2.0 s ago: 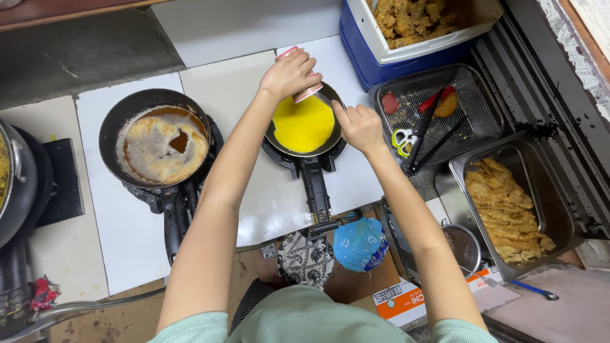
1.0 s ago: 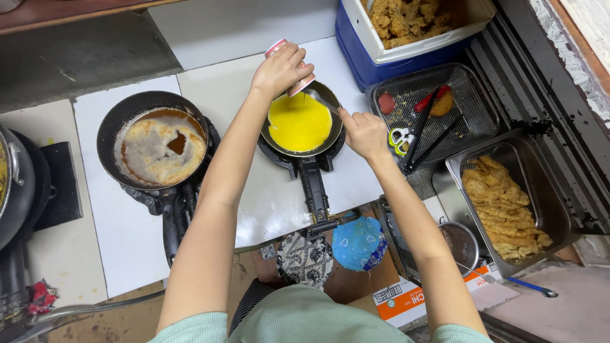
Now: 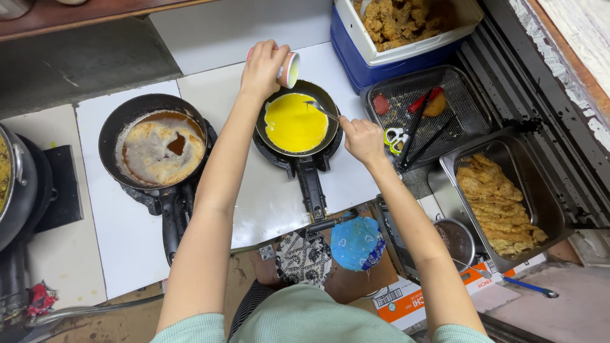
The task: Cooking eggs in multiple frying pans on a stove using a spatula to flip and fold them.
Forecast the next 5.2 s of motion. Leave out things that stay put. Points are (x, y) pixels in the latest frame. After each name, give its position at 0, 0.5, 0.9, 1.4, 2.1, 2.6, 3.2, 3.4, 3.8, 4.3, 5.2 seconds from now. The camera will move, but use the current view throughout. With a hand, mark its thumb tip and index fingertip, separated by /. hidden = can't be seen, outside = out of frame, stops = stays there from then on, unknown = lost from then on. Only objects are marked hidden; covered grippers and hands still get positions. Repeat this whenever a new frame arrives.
red and white paper cup: (284, 69) (269, 73) (268, 109) (267, 120) (265, 121) (268, 118) (264, 119) (264, 121) (261, 114) (261, 120) (270, 112)
metal fork: (325, 111) (317, 117) (321, 93) (324, 114) (317, 116) (321, 112) (325, 63) (346, 45) (320, 121) (321, 102) (316, 94)
left hand: (274, 78)/(286, 52) (285, 91)/(256, 63) (288, 119)/(257, 97) (285, 134)/(256, 111) (284, 134)/(253, 110) (287, 134)/(257, 109) (282, 135)/(253, 110) (281, 136)/(253, 113) (281, 133)/(251, 108) (281, 136)/(251, 111) (281, 133)/(257, 102)
right hand: (352, 125)/(340, 118) (338, 132)/(332, 127) (339, 119)/(337, 114) (342, 127)/(339, 124) (333, 120)/(332, 118) (339, 119)/(336, 116) (353, 82)/(349, 77) (370, 71)/(365, 64) (336, 130)/(336, 129) (341, 118)/(336, 114) (342, 106)/(338, 102)

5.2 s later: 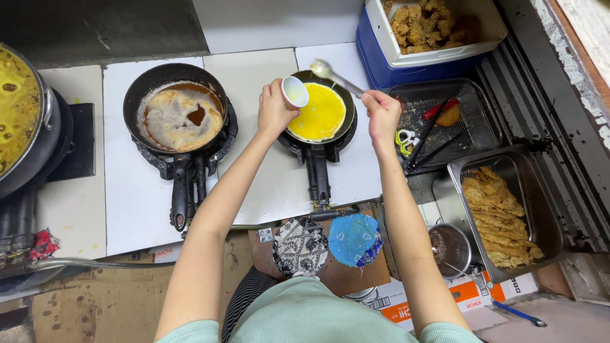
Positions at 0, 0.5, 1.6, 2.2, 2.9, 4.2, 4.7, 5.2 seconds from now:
red and white paper cup: (292, 94) (283, 75) outside hidden hidden hidden hidden hidden
metal fork: (339, 81) (304, 60) hidden hidden hidden hidden hidden hidden
left hand: (299, 116)/(281, 82) (299, 90)/(275, 67) outside (298, 117)/(284, 91) outside outside unknown
right hand: (362, 96)/(359, 92) (340, 90)/(359, 56) (443, 179)/(468, 166) (352, 205)/(342, 191) outside unknown

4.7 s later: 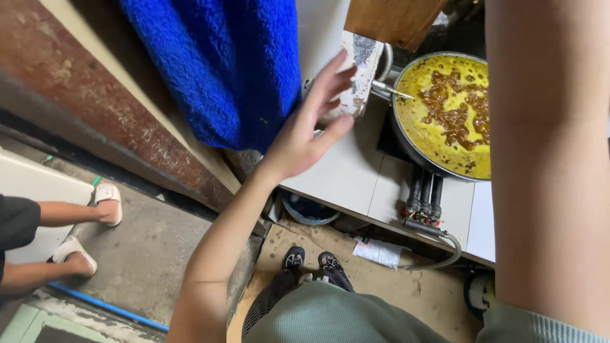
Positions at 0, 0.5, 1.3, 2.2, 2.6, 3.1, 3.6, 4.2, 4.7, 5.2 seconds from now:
left hand: (352, 118)/(341, 56) (346, 118)/(333, 76) outside outside outside outside outside outside outside outside

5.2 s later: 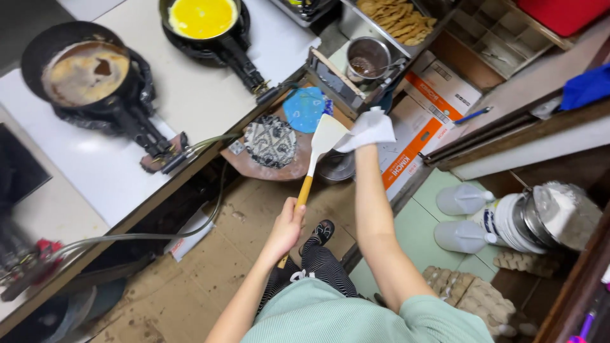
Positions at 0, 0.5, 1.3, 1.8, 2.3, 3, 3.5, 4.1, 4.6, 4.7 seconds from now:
white spatula with wooden handle: (308, 183) (291, 200) (304, 149) (271, 113) (242, 33) (225, 17) (205, 11) (189, 0) outside outside
white paper napkin: (370, 131) (331, 144) (305, 86) (302, 105) (300, 94) stops
left hand: (301, 206)/(305, 210) (285, 216)/(291, 223) (293, 163)/(298, 175) (271, 127)/(280, 134) (247, 48)/(259, 58) (243, 40)/(249, 39) (220, 33)/(229, 34) (206, 22)/(214, 24) (206, 12)/(214, 15) (208, 8)/(216, 11)
right hand: (372, 92)/(362, 101) (341, 116)/(336, 130) (305, 65)/(297, 96) (306, 82)/(318, 88) (306, 136)/(316, 158) outside outside outside outside outside

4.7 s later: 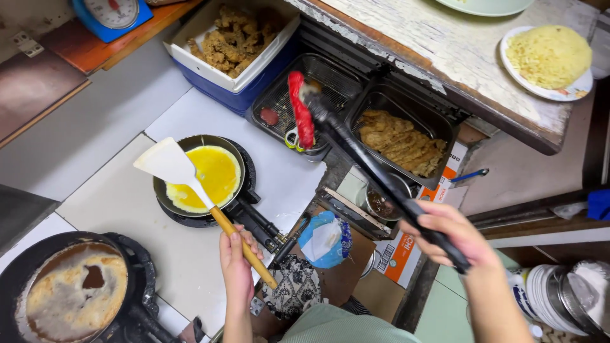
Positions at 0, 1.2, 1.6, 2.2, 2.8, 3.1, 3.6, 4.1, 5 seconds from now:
white spatula with wooden handle: (213, 210) (220, 226) (217, 224) (219, 225) (217, 224) (224, 222) (246, 222) (279, 228) (285, 213)
black tongs: (376, 171) hidden (331, 155) (318, 115) (335, 147) (488, 145) outside (526, 108) (322, 116)
orange-brown fried meat piece: (315, 87) (315, 87) (315, 87) (315, 87) (285, 96) (408, 25) hidden hidden hidden
left hand: (236, 233)/(243, 230) (246, 252)/(254, 247) (242, 249)/(250, 244) (243, 251)/(250, 245) (242, 251)/(250, 245) (248, 250)/(256, 247) (270, 254)/(276, 249) (305, 254)/(308, 247) (317, 221)/(314, 222)

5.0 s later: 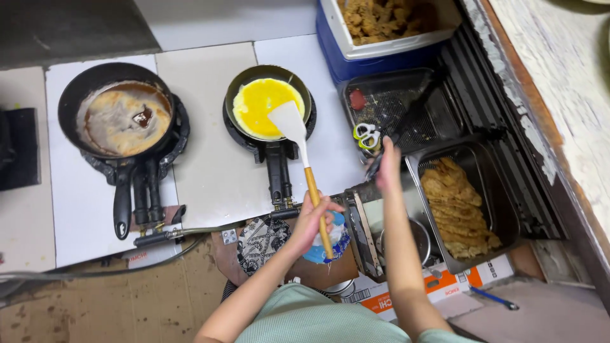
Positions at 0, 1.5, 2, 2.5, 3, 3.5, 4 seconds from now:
white spatula with wooden handle: (308, 171) (351, 168) (353, 169) (327, 140) (315, 96) (314, 100) (326, 114)
black tongs: (402, 124) (382, 133) stops
left hand: (328, 199)/(324, 198) (278, 161)/(282, 171) (279, 166)/(283, 176) (282, 169)/(285, 178) (284, 169)/(289, 178) (281, 170)/(285, 181) (282, 174)/(286, 183)
right hand: (384, 139)/(384, 145) (351, 206)/(350, 195) (350, 208)/(352, 195) (330, 174)/(336, 159) (320, 113)/(322, 112) (322, 81)/(331, 83) (351, 99)/(355, 106)

